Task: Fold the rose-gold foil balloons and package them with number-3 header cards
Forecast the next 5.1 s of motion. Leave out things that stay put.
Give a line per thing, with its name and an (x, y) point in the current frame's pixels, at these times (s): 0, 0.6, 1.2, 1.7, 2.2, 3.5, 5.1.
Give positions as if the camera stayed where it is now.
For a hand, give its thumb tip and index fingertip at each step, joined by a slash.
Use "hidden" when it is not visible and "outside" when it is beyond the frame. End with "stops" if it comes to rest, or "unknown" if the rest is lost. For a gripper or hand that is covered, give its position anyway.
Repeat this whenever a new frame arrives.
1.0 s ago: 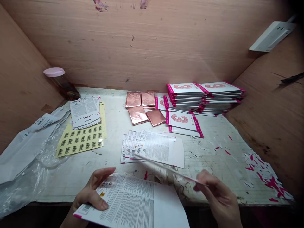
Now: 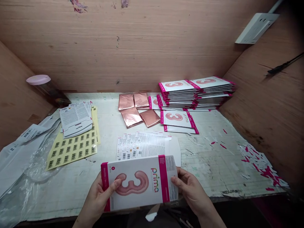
stack of pink and white number-3 cards: (140, 183) (149, 185) (144, 183) (146, 181) (141, 177) (144, 180) (67, 117)
left hand: (119, 178)/(118, 171) (126, 176)/(123, 168) (130, 181)/(125, 172) (132, 178)/(126, 170) (127, 174)/(122, 166) (124, 177)/(121, 165) (65, 118)/(66, 117)
right hand: (172, 177)/(167, 174) (178, 183)/(168, 172) (178, 167)/(177, 174) (181, 169)/(184, 179) (246, 140)/(248, 150) (170, 171)/(180, 160) unknown

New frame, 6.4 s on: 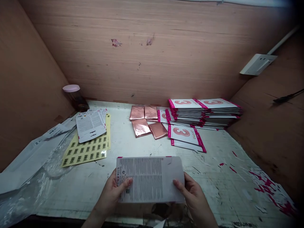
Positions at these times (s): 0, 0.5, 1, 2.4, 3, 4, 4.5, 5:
small stack of white printed card sleeves: (150, 180) (152, 190) (150, 183) (153, 180) (157, 181) (131, 168) (124, 168) (99, 174)
left hand: (132, 176)/(130, 169) (133, 180)/(130, 172) (134, 184)/(128, 173) (140, 177)/(134, 168) (139, 177)/(133, 168) (123, 162)/(118, 152) (105, 153)/(104, 150) (74, 193)/(120, 157)
right hand: (175, 179)/(170, 171) (177, 186)/(166, 180) (177, 177)/(186, 180) (246, 166)/(243, 172) (184, 177)/(176, 174) (250, 165)/(256, 174) (146, 161)/(146, 153) (123, 168)/(127, 166)

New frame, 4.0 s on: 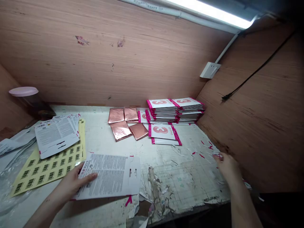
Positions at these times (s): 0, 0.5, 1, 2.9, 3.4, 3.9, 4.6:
small stack of white printed card sleeves: (108, 175) (104, 173) (83, 185) (83, 171) stops
pink and white number-3 card sleeve: hidden hidden (76, 187) hidden (89, 188) stops
folded rose-gold foil balloon: (139, 131) (139, 131) (139, 131) (135, 131) (152, 155) (123, 203) (110, 214)
left hand: (99, 170)/(94, 161) (71, 166)/(71, 162) (26, 225)/(95, 166) unknown
right hand: (211, 150)/(215, 156) (123, 165)/(124, 156) (97, 178)/(104, 174) (133, 127)/(134, 126) (135, 148)/(134, 137) (124, 211)/(111, 193) (116, 224)/(99, 207)

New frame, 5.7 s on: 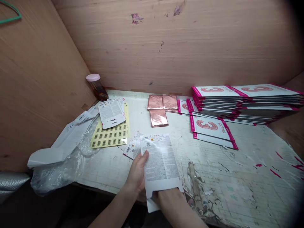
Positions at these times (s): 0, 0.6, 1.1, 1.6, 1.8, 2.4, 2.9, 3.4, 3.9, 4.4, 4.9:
pink and white number-3 card sleeve: (161, 168) (156, 168) (155, 168) (155, 168) (155, 167) (154, 168) (154, 173) (153, 174) (153, 174) (156, 170) (199, 132)
left hand: (148, 150)/(150, 147) (152, 173)/(154, 157) (153, 173)/(155, 158) (152, 172)/(155, 158) (153, 172)/(155, 158) (151, 174)/(156, 166) (151, 210)/(158, 193) (149, 209)/(154, 203) (144, 207)/(151, 203) (143, 199)/(135, 197) (153, 169)/(150, 154)
right hand: (158, 192)/(150, 181) (156, 186)/(153, 184) (152, 183)/(153, 185) stops

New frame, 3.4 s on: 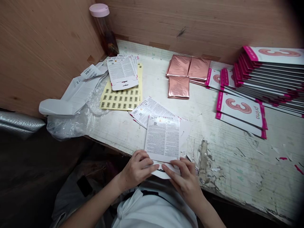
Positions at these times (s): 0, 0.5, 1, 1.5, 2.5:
pink and white number-3 card sleeve: (162, 143) (163, 143) (168, 139) (272, 99) (280, 99)
left hand: (155, 170)/(161, 166) (151, 168)/(158, 166) (150, 161)/(143, 158) (168, 138)/(166, 123) (155, 129)/(146, 113)
right hand: (172, 172)/(164, 165) (173, 173)/(168, 169) (174, 164)/(178, 166) (232, 140)/(227, 144) (270, 128)/(259, 112)

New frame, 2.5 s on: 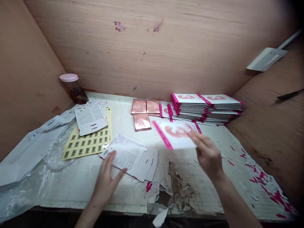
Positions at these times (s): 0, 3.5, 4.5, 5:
pink and white number-3 card sleeve: (177, 134) (189, 130) stops
pink and white number-3 card sleeve: (127, 156) (118, 174) (130, 174) (136, 172)
folded rose-gold foil balloon: (142, 122) (153, 191) (135, 209) hidden
left hand: (126, 167)/(117, 152) (94, 159)/(124, 150) (113, 166)/(138, 158) (127, 150)/(124, 145)
right hand: (194, 144)/(186, 135) (159, 199)/(148, 180) (128, 204)/(122, 185) (136, 217)/(130, 205)

